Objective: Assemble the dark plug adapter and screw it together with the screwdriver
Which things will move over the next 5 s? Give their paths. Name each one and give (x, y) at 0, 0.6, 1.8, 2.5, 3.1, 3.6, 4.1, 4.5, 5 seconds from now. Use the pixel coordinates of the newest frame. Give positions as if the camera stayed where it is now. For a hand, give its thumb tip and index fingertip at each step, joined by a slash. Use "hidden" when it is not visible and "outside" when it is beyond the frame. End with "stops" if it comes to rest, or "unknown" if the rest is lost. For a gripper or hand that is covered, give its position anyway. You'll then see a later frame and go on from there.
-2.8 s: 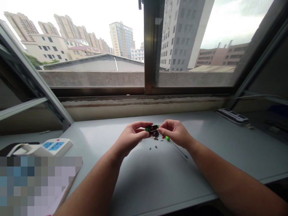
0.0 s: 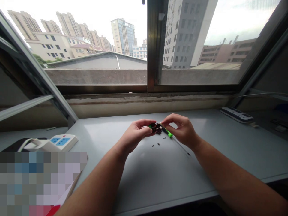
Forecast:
left hand: (154, 131)/(156, 123) (157, 129)/(156, 122) (160, 127)/(157, 125) (160, 127)/(157, 125) (160, 127)/(157, 125) (159, 127)/(156, 124) (157, 124)/(152, 125) (157, 124)/(151, 125) (158, 124)/(155, 123)
right hand: (164, 125)/(162, 125) (162, 126)/(161, 125) (159, 127)/(159, 125) (159, 126)/(158, 126) (159, 127)/(157, 125) (161, 125)/(160, 125) (162, 127)/(162, 127) (161, 130)/(161, 130) (164, 131)/(162, 132)

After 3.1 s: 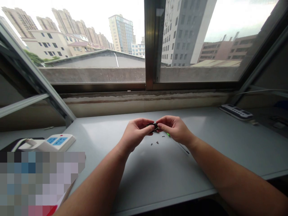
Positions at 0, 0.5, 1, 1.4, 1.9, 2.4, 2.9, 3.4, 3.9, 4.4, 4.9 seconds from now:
left hand: (158, 126)/(155, 123) (157, 125)/(155, 123) (155, 122)/(150, 124) (155, 122)/(149, 124) (156, 123)/(153, 122) (156, 123)/(155, 122) (157, 126)/(159, 125) (157, 125)/(159, 123) (158, 126)/(160, 124) (157, 126)/(158, 124) (158, 128)/(157, 125)
right hand: (157, 126)/(156, 124) (159, 123)/(158, 124) (160, 125)/(160, 126) (159, 129)/(159, 129) (162, 130)/(160, 131) stops

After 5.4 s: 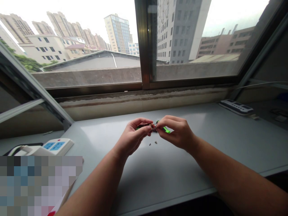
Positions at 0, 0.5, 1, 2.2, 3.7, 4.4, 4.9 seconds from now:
dark plug adapter half with metal prongs: (146, 125) (144, 125) (134, 121) (143, 129) (147, 128) stops
dark plug adapter cover half: (154, 130) (154, 130) (153, 130) (148, 127) stops
left hand: (153, 128)/(152, 124) (152, 125)/(151, 121) (143, 119)/(139, 117) (143, 116)/(150, 121) (155, 129)/(156, 126) (157, 131)/(156, 125) (158, 133)/(157, 125)
right hand: (159, 130)/(158, 132) (159, 127)/(158, 127) (152, 133)/(154, 132) (153, 132)/(152, 123) (152, 133)/(148, 126) (153, 132)/(149, 127) (153, 132)/(150, 127)

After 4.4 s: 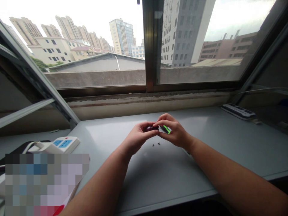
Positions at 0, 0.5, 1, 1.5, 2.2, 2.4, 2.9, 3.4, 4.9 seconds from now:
dark plug adapter half with metal prongs: (151, 129) (151, 130) (152, 130) (153, 128) (153, 128) (155, 128) (158, 128) (160, 130) (161, 129)
dark plug adapter cover half: (154, 128) (154, 129) (154, 128) (154, 126) (155, 126) (156, 126) (159, 127) (161, 128) (162, 128)
left hand: (161, 132)/(160, 126) (162, 133)/(161, 126) (162, 134)/(161, 125) (159, 134)/(157, 122) (161, 130)/(159, 122) (161, 133)/(156, 122) (161, 134)/(160, 127) (162, 135)/(163, 129) (163, 138)/(162, 129)
right hand: (157, 132)/(154, 127) (157, 133)/(154, 128) (158, 133)/(155, 127) (159, 130)/(156, 125) (160, 130)/(157, 123) (160, 129)/(158, 122) (161, 131)/(159, 126) (161, 133)/(161, 129) (163, 128)/(163, 127)

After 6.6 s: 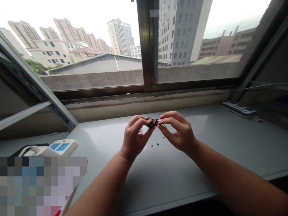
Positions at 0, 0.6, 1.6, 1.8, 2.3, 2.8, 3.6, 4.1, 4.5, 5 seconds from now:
dark plug adapter half with metal prongs: (152, 124) (151, 123) (157, 128) (157, 128) (157, 128) (158, 129) (159, 132) (157, 130) (158, 130) (159, 127)
dark plug adapter cover half: (152, 122) (151, 121) (157, 126) (157, 126) (157, 126) (158, 128) (159, 131) (157, 129) (158, 129) (160, 126)
left hand: (155, 128)/(152, 124) (153, 127)/(151, 124) (159, 134)/(160, 124) (159, 134)/(160, 124) (159, 135)/(160, 124) (157, 131)/(160, 127) (159, 134)/(159, 129) (159, 135)/(158, 128) (159, 134)/(159, 124) (157, 133)/(160, 127)
right hand: (161, 128)/(159, 126) (162, 127)/(158, 126) (162, 128)/(160, 127) (162, 128)/(160, 127) (162, 129)/(158, 125) (160, 131)/(159, 128) (161, 134)/(160, 131) (161, 130)/(161, 130) (161, 129)/(161, 129) (160, 134)/(158, 123)

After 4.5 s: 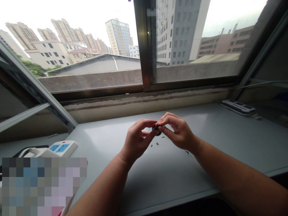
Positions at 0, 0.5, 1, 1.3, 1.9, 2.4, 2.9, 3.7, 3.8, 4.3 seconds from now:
dark plug adapter half with metal prongs: (157, 130) (158, 127) (158, 123) (158, 123) (157, 123) (156, 124) (156, 127) (129, 118) (129, 118) (137, 126)
dark plug adapter cover half: (157, 128) (159, 126) (159, 122) (158, 122) (158, 122) (157, 123) (157, 125) (129, 116) (129, 115) (136, 124)
white round socket insert: (139, 133) (139, 133) (139, 133) (139, 133) (139, 133) (139, 133) (139, 133) (139, 133) (139, 133) (150, 125)
left hand: (158, 134)/(158, 123) (156, 133)/(159, 127) (152, 127)/(152, 128) (152, 126)/(152, 127) (155, 129)/(147, 125) (155, 128)/(153, 122) (154, 130)/(153, 126) (132, 121)/(126, 113) (132, 120)/(126, 113) (143, 127)/(136, 121)
right hand: (160, 129)/(160, 129) (159, 133)/(157, 123) (160, 130)/(162, 125) (160, 129)/(163, 128) (160, 129)/(163, 126) (160, 130)/(157, 121) (160, 131)/(157, 124) (151, 144)/(144, 134) (146, 144)/(139, 132) (154, 132)/(155, 132)

